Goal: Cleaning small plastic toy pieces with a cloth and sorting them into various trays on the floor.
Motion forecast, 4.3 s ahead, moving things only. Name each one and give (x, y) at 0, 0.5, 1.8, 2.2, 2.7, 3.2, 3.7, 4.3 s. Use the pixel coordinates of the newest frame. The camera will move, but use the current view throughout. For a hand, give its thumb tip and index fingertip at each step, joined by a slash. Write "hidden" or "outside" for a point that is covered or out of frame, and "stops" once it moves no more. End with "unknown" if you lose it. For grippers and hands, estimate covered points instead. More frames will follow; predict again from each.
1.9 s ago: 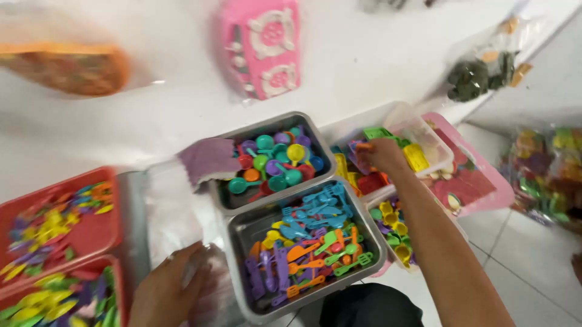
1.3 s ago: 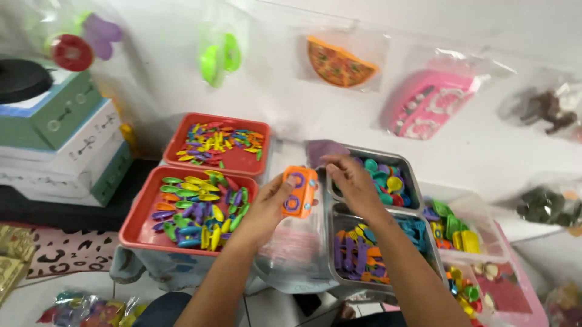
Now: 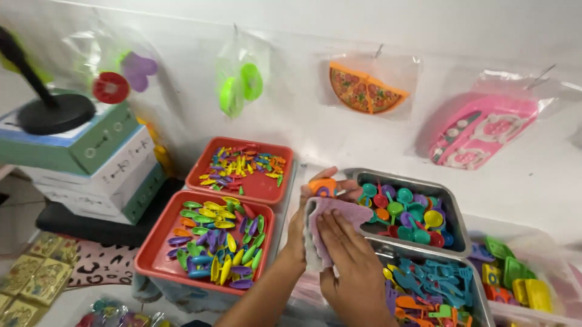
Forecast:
purple cleaning cloth: (333, 221) (329, 228) (351, 221) (348, 218) (355, 225) (354, 221) (340, 222) (352, 236)
orange toy stove: (323, 189) (315, 191) (335, 243) (333, 243) (331, 243) (326, 226) (323, 197) (304, 206)
left hand: (303, 186)/(332, 168) (301, 191)/(323, 173) (327, 211)/(343, 242) (316, 203)/(339, 229) (328, 209)/(352, 227) (320, 205)/(347, 189) (308, 197)/(337, 181) (278, 187)/(309, 170)
right hand: (331, 266)/(319, 222) (329, 254)/(320, 227) (338, 237)/(343, 203) (336, 242)/(337, 208) (348, 237)/(344, 215) (345, 233)/(343, 214) (321, 250)/(322, 225) (352, 244)/(352, 226)

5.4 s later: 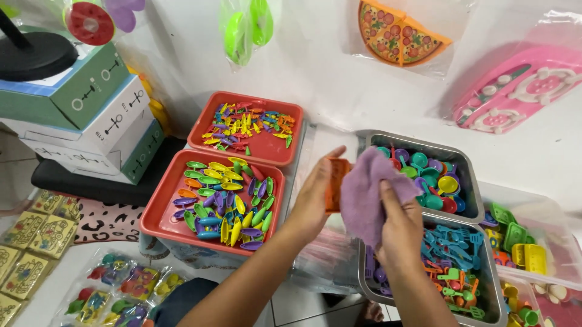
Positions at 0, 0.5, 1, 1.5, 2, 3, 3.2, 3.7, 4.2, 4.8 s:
purple cleaning cloth: (371, 193) (341, 193) (357, 193) (347, 202) (335, 203) (337, 199) (338, 197) (359, 193) (354, 185) (356, 191)
orange toy stove: (336, 184) (340, 169) (355, 170) (350, 170) (334, 171) (332, 174) (334, 171) (334, 178) (340, 181) (344, 185)
left hand: (322, 160)/(346, 146) (317, 159)/(349, 145) (333, 168)/(371, 149) (327, 162)/(362, 145) (312, 156)/(344, 142) (312, 155)/(345, 150) (312, 151)/(347, 145) (313, 150)/(348, 141) (322, 159)/(362, 152) (329, 166)/(363, 158)
right hand: (389, 185)/(382, 177) (347, 228)/(331, 193) (351, 212)/(350, 186) (345, 221)/(340, 198) (330, 225)/(328, 205) (339, 218)/(333, 197) (339, 216)/(332, 195) (362, 201)/(358, 184) (360, 213)/(354, 180) (356, 205)/(353, 178)

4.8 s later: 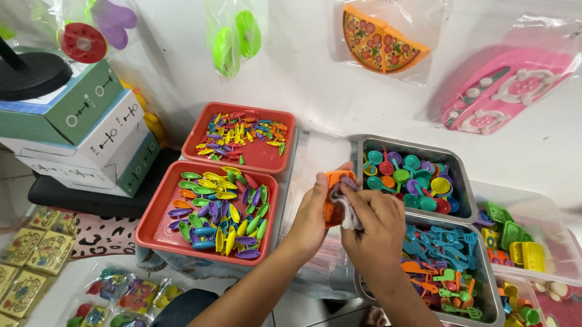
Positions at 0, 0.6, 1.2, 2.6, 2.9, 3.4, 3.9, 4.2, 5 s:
purple cleaning cloth: (346, 200) (369, 194) (354, 199) (362, 209) (392, 190) (366, 200) (338, 183) (322, 183) (301, 174)
orange toy stove: (334, 194) (335, 197) (342, 222) (325, 192) (334, 185) (323, 215) stops
left hand: (318, 176)/(352, 167) (318, 173)/(347, 167) (334, 188)/(350, 215) (324, 172)/(326, 148) (343, 195)/(332, 160) (359, 210)/(350, 175) (336, 194)/(334, 181) (314, 184)/(315, 167) (294, 161)/(305, 155)
right hand: (347, 213)/(343, 187) (370, 202)/(372, 185) (353, 212)/(350, 190) (373, 197)/(367, 182) (404, 182)/(399, 172) (376, 185)/(377, 177) (433, 178)/(434, 153) (545, 231)/(548, 221) (510, 316)/(502, 305)

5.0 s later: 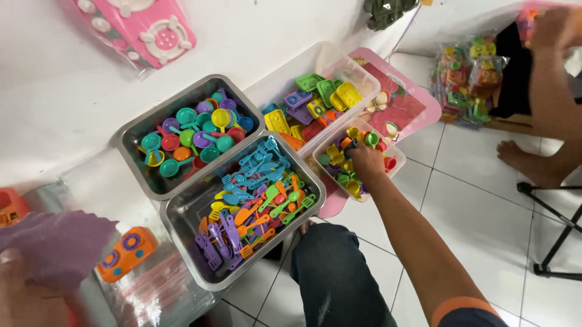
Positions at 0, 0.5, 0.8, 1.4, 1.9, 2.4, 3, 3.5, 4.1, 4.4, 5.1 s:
purple cleaning cloth: (56, 245) (21, 231) (97, 234) (69, 292) (35, 284) (63, 288) (69, 294) (57, 283) (104, 264) (110, 253) (90, 254)
small blue toy pot: hidden hidden hidden (70, 264) (108, 220) (74, 276) (81, 284) (85, 260) (88, 274) (118, 252) hidden
left hand: (19, 248)/(38, 224) outside (76, 269)/(79, 249) (49, 276)/(81, 286) (52, 312)/(43, 282) (25, 303)/(39, 267) (35, 295)/(43, 258) (34, 291)/(53, 262) (86, 277)/(104, 252) (98, 276)/(106, 249) (95, 271)/(103, 247)

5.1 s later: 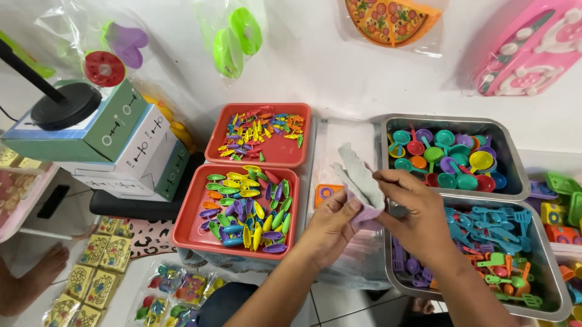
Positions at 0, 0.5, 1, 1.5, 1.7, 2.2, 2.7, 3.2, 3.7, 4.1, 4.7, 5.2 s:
purple cleaning cloth: (359, 186) (363, 188) (360, 195) (356, 175) (345, 184) (313, 170) (310, 165) (296, 165) (298, 166) (295, 164) (332, 186) (346, 185)
small blue toy pot: hidden hidden hidden (365, 198) (390, 179) (349, 194) (335, 194) (335, 194) (335, 194) (335, 194) hidden hidden
small orange toy pan: (418, 162) (418, 162) (418, 162) (418, 162) (418, 162) (418, 162) (418, 162) (418, 162) (406, 160) (402, 139) (351, 179) (375, 175)
left hand: (359, 199)/(363, 188) (368, 211)/(361, 188) (355, 210)/(352, 195) (342, 187)/(354, 200) (318, 181)/(332, 185) (303, 170)/(307, 171) (296, 158)/(294, 153) (274, 151)/(280, 157) (282, 156)/(285, 156) (281, 154)/(286, 163) (349, 189)/(346, 188) (320, 181)/(340, 181)
right hand: (370, 209)/(370, 186) (371, 199)/(366, 192) (358, 206)/(347, 203) (355, 205)/(366, 187) (375, 189)/(387, 168) (355, 208)/(348, 192) (378, 199)/(372, 180) (414, 165)/(409, 160) (406, 169)/(403, 153) (404, 157)/(402, 133) (357, 195)/(356, 167) (378, 196)/(381, 164)

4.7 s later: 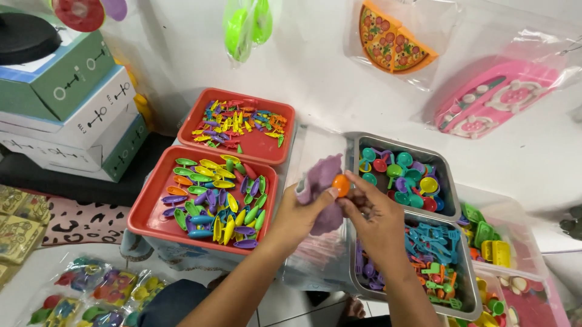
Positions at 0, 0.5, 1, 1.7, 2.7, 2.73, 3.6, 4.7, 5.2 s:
purple cleaning cloth: (322, 189) (331, 190) (331, 201) (332, 224) (330, 224) (328, 225) (340, 207) (347, 223) (339, 225)
small orange toy pan: (341, 185) (370, 183) (350, 188) hidden hidden hidden hidden hidden hidden
left hand: (339, 195)/(335, 193) (308, 183)/(324, 187) (339, 200)/(338, 187) (336, 201)/(329, 220) (349, 211)/(334, 214) (348, 212)/(333, 215) (347, 196)/(339, 204) (343, 232)/(333, 220) (344, 211)/(324, 221)
right hand: (342, 202)/(345, 174) (363, 204)/(373, 175) (349, 200)/(348, 183) (352, 214)/(344, 216) (348, 212)/(344, 213) (347, 212)/(342, 214) (347, 209)/(343, 212) (362, 230)/(366, 231) (358, 221)/(356, 212)

